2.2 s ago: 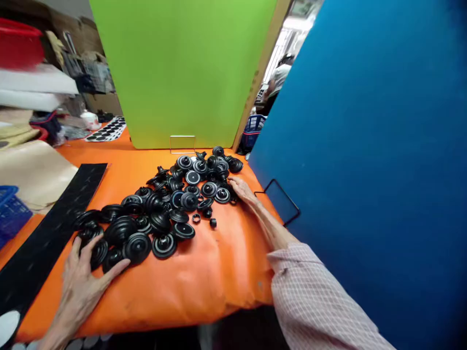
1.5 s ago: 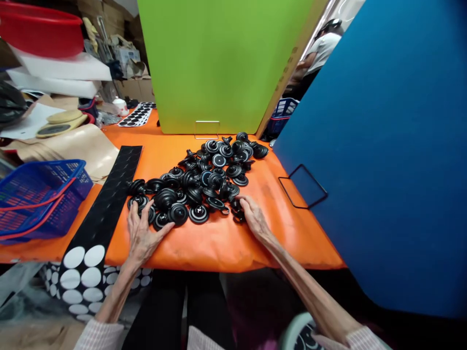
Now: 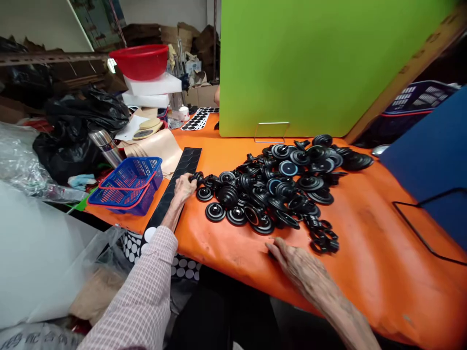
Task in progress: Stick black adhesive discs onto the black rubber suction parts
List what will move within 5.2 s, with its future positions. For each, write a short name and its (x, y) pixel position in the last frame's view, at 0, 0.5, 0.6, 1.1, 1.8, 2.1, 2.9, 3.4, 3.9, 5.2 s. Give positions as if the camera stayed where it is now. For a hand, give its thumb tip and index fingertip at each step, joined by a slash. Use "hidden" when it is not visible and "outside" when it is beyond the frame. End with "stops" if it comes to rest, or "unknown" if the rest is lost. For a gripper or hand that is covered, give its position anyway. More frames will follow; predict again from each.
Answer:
black rubber suction part: (195, 182) (191, 178) (194, 182) (235, 248) (223, 239) (231, 246) (239, 252) (234, 247) (233, 253) (192, 217)
black rubber suction part: hidden hidden hidden hidden (237, 221) (237, 221) (237, 221) (237, 221) (237, 221) (235, 244)
small black plastic nut: (272, 252) (275, 251) (277, 254) (277, 254) (281, 257) (274, 259) (251, 259) (237, 259) (234, 267) hidden
right hand: (273, 247)/(273, 247) (283, 245)/(282, 245) (281, 242)/(280, 238) (232, 257)/(234, 235) (279, 262)/(274, 252) (273, 265)/(270, 253) (252, 266)/(254, 245) (240, 262)/(242, 245) (233, 271)/(241, 251) (330, 249)/(328, 237)

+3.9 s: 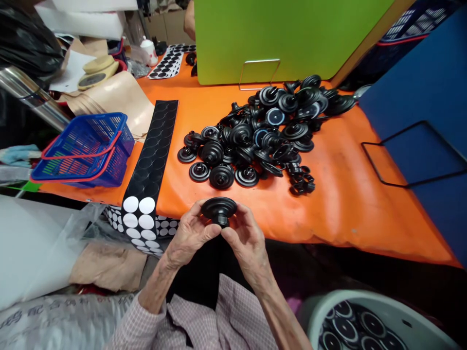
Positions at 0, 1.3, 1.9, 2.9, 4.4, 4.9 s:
black rubber suction part: (219, 208) (173, 181) stops
black rubber suction part: (221, 176) (221, 200) (225, 204) (233, 207) (200, 198) (204, 207)
small black plastic nut: hidden (310, 186) (299, 207) hidden (203, 210) (205, 217)
left hand: (220, 225)/(218, 204) (221, 195)/(226, 196) (226, 202)/(230, 199) (237, 219)/(235, 202) (200, 209)/(196, 199) (204, 219)/(202, 201)
right hand: (220, 224)/(227, 205) (307, 189)/(306, 179) (291, 209)/(290, 204) (236, 217)/(236, 206) (204, 212)/(212, 192) (206, 216)/(211, 200)

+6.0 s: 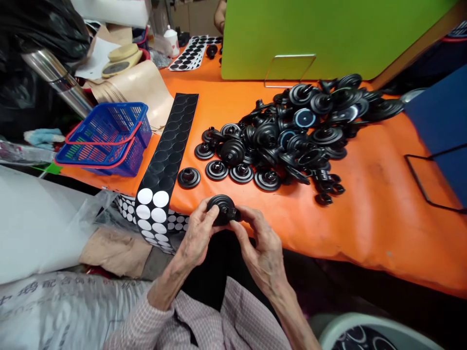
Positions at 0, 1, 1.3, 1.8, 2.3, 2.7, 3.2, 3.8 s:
black rubber suction part: (220, 209) (221, 207) (215, 203) (217, 204) (225, 208) (225, 207) (208, 192) (196, 172)
black rubber suction part: (242, 173) (242, 173) (242, 173) (242, 173) (242, 173) (242, 173) (242, 173) (233, 195)
small black plastic nut: (233, 214) (222, 213) (218, 213) (241, 214) (235, 215) hidden hidden hidden
left hand: (220, 205)/(225, 201) (224, 219)/(222, 202) (213, 206)/(216, 198) (216, 200)/(217, 198) (228, 209)/(226, 202) (226, 214)/(225, 202) (211, 198)/(206, 185) (222, 186)/(220, 185)
right hand: (235, 222)/(235, 207) (230, 218)/(231, 207) (220, 220)/(232, 197) (235, 223)/(235, 205) (233, 221)/(231, 208) (231, 219)/(236, 203) (221, 194)/(221, 184) (236, 198)/(234, 190)

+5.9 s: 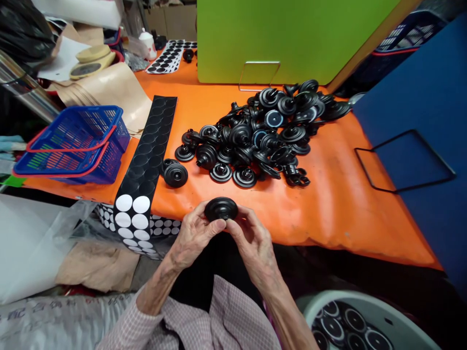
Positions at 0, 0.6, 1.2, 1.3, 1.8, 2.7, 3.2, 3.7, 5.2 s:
black rubber suction part: (220, 209) (210, 203) (206, 198) (201, 190) (189, 183) stops
black rubber suction part: (221, 172) (221, 172) (221, 172) (221, 172) (218, 190) (211, 201) (211, 200) (211, 200) (221, 206)
small black plastic nut: hidden hidden hidden hidden hidden (287, 203) (287, 203) (287, 203) (234, 216)
left hand: (227, 220)/(225, 204) (217, 214)/(213, 199) (212, 204)/(209, 193) (209, 194)/(201, 183) (210, 195)/(204, 188) (210, 196)/(212, 196) (212, 197)/(212, 197) (212, 197)/(211, 197) (228, 208)/(227, 203)
right hand: (226, 219)/(227, 211) (221, 210)/(219, 198) (213, 200)/(213, 194) (218, 185)/(219, 174) (226, 191)/(222, 189) (297, 199)/(293, 204) (296, 201)/(287, 195) (292, 198)/(289, 205) (232, 222)/(226, 208)

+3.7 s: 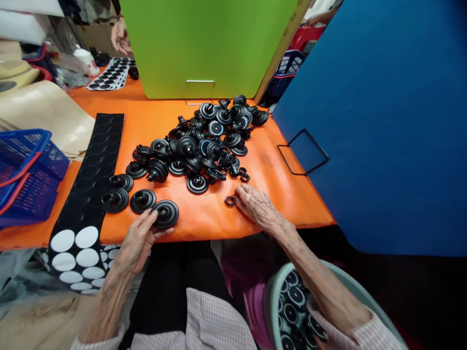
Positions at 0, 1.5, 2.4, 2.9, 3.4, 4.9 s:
black rubber suction part: (165, 214) (175, 218) (137, 150) (158, 171) (177, 189) (177, 189)
small black plastic nut: (230, 201) (182, 226) hidden hidden hidden hidden
small black plastic nut: hidden hidden hidden hidden (158, 153) (126, 127)
left hand: (163, 211)/(164, 212) (176, 220)/(179, 214) (125, 128)/(132, 138) (197, 183)/(190, 171) (164, 140)/(165, 136) (114, 100)/(122, 106)
right hand: (238, 196)/(237, 202) (183, 232)/(176, 219) (245, 178)/(241, 173) (250, 169)/(249, 176) (248, 164)/(242, 166) unknown

